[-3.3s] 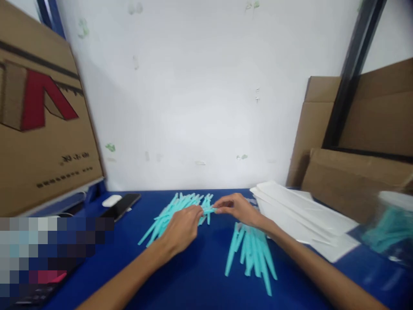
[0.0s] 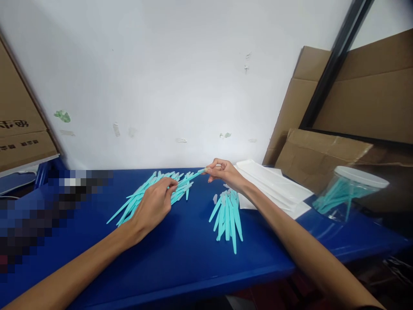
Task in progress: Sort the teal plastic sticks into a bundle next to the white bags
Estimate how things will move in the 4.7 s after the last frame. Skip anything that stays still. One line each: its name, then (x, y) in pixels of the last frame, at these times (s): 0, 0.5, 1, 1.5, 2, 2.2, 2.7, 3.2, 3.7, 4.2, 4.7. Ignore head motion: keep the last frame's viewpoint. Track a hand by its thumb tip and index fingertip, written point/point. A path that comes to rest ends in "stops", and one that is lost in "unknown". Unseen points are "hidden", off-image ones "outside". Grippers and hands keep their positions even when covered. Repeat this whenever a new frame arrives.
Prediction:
teal plastic stick: (215, 209) (215, 209) (215, 209) (215, 209) (213, 213) (209, 209) (195, 192) (187, 182) (178, 178) (181, 183) (181, 177)
small clear plastic cap: (205, 171) (196, 169) hidden hidden hidden hidden hidden hidden hidden hidden hidden
small clear plastic cap: hidden hidden hidden hidden (200, 195) (200, 195) (200, 195) (200, 195) (200, 195) (204, 187) (199, 169)
small clear plastic cap: (215, 198) (215, 198) (215, 198) (207, 202) (200, 197) stops
left hand: (174, 186)/(177, 190) (170, 184)/(172, 184) (164, 187)/(160, 190) (179, 193)/(178, 195) (183, 198)/(182, 201) (182, 198)/(182, 200) (185, 195)/(185, 190) (175, 184)/(175, 183) (162, 186)/(174, 180) (172, 187)/(178, 183) (174, 183)/(177, 179)
right hand: (208, 171)/(210, 171) (207, 170)/(207, 172) (222, 198)/(216, 192) (203, 203)/(209, 198) (215, 212)/(210, 205) (212, 214)/(209, 208) (194, 194)/(199, 193) (196, 185)/(197, 189) (200, 199)/(199, 192) (200, 184)/(199, 186) (204, 165)/(202, 164)

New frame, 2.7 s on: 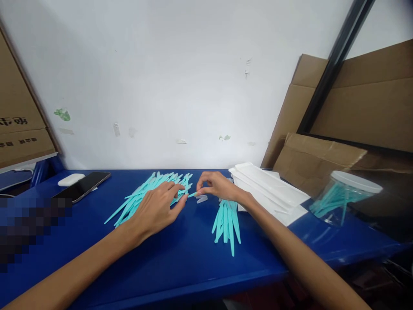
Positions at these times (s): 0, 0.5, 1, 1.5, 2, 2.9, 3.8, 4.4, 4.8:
teal plastic stick: (195, 194) (187, 183) (178, 179) (181, 184) (182, 178) (183, 181) hidden hidden hidden
teal plastic stick: hidden (215, 221) (215, 221) (215, 221) (215, 221) (215, 221) (215, 221) (205, 219) (191, 195)
small clear plastic cap: (199, 197) (199, 197) (199, 197) (204, 189) (199, 171) (192, 180) hidden hidden hidden
left hand: (184, 196)/(184, 192) (175, 185)/(175, 185) (162, 187)/(173, 181) (172, 188)/(177, 185) (174, 184)/(177, 180) (175, 188)/(179, 184) (170, 188)/(170, 189) (181, 196)/(182, 199) (184, 199)/(188, 198)
right hand: (194, 196)/(198, 194) (195, 187)/(197, 191) (199, 201)/(198, 194) (200, 186)/(199, 188) (204, 167)/(202, 166) (194, 180)/(194, 181) (222, 196)/(217, 192) (214, 217)/(211, 212) (189, 198)/(192, 197)

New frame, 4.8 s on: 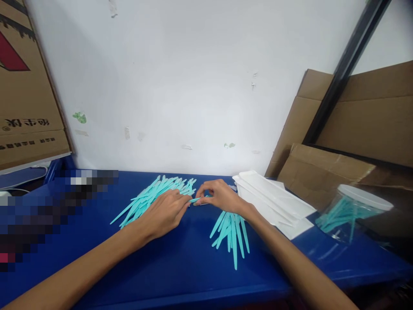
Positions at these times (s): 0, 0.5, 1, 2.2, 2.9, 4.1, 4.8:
teal plastic stick: (196, 200) (190, 191) (187, 190) (191, 187) (191, 185) (190, 191) hidden
small clear plastic cap: (205, 203) (205, 203) (204, 193) (206, 187) (207, 180) (199, 191) hidden
left hand: (189, 204)/(193, 202) (178, 197)/(182, 196) (178, 193)/(178, 196) (180, 193)/(181, 192) (180, 190)/(180, 193) (182, 195)/(183, 196) (174, 186)/(173, 186)
right hand: (194, 202)/(197, 202) (205, 196)/(204, 192) (203, 190)/(204, 197) (204, 187)/(208, 186) (208, 180)/(213, 183) (199, 192)/(204, 193) (206, 180)/(207, 180)

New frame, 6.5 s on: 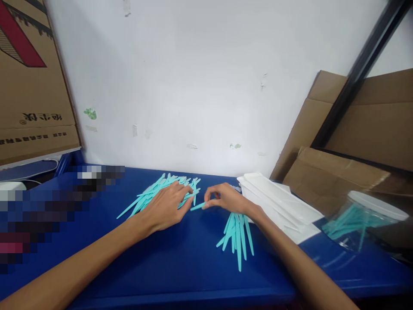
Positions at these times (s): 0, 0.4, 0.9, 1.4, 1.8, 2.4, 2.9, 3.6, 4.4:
teal plastic stick: (202, 205) (199, 189) (194, 187) (193, 185) (192, 188) stops
small clear plastic cap: hidden (223, 201) (223, 201) (219, 199) (211, 185) (208, 187) (208, 185) (208, 185) (205, 187)
left hand: (193, 198)/(193, 196) (187, 189)/(186, 193) (185, 192)/(190, 191) (184, 189)/(189, 188) (184, 191)/(190, 191) (186, 191)/(190, 191) stops
right hand: (203, 208)/(206, 205) (209, 192)/(209, 195) (216, 198)/(217, 193) (217, 197)/(218, 199) (215, 188)/(208, 183) (210, 190)/(209, 189) (210, 186)/(210, 184) (208, 187)/(210, 187) (205, 189)/(207, 188)

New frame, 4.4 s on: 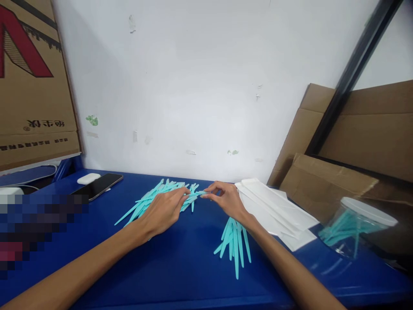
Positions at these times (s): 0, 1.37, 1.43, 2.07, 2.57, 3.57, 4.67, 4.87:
teal plastic stick: (225, 230) (225, 230) (225, 230) (203, 217) (203, 205) (201, 203) (188, 198) (187, 197)
small clear plastic cap: hidden hidden hidden hidden hidden hidden (174, 240) (176, 230)
left hand: (186, 196)/(190, 196) (176, 192)/(173, 193) (176, 192)/(174, 193) (196, 210)/(198, 207) (195, 211)/(197, 210) (191, 206)/(192, 205) (181, 191)/(179, 196) (181, 192)/(179, 197)
right hand: (202, 195)/(205, 194) (236, 221)/(231, 211) (235, 225)/(231, 216) (217, 213)/(218, 210) (214, 191)/(214, 198) (226, 198)/(228, 200) (176, 241)/(177, 234) (183, 228)/(182, 228)

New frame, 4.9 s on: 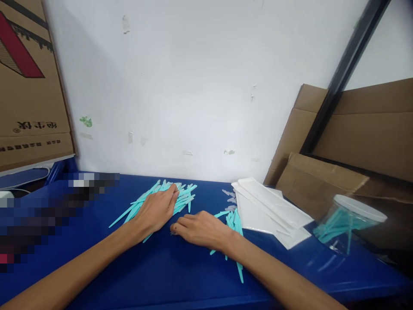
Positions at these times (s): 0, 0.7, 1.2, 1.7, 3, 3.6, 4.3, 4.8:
teal plastic stick: (220, 214) (220, 214) (220, 214) (220, 214) (220, 214) (208, 220) (193, 200) (190, 198)
small clear plastic cap: (172, 232) (204, 191) (203, 190) (199, 196) (194, 201) hidden hidden hidden
left hand: (177, 193)/(176, 198) (183, 198)/(180, 202) (183, 198)/(176, 209) (186, 202)/(178, 214) (186, 202)/(178, 216) (172, 194)/(167, 201) (183, 203)/(189, 201) (182, 201)/(184, 202)
right hand: (179, 229)/(178, 229) (208, 191)/(207, 191) (208, 191)/(207, 192) (206, 192)/(204, 195) (201, 200)/(198, 203) (215, 222)/(213, 214) (207, 194)/(209, 195) (228, 210)/(229, 209)

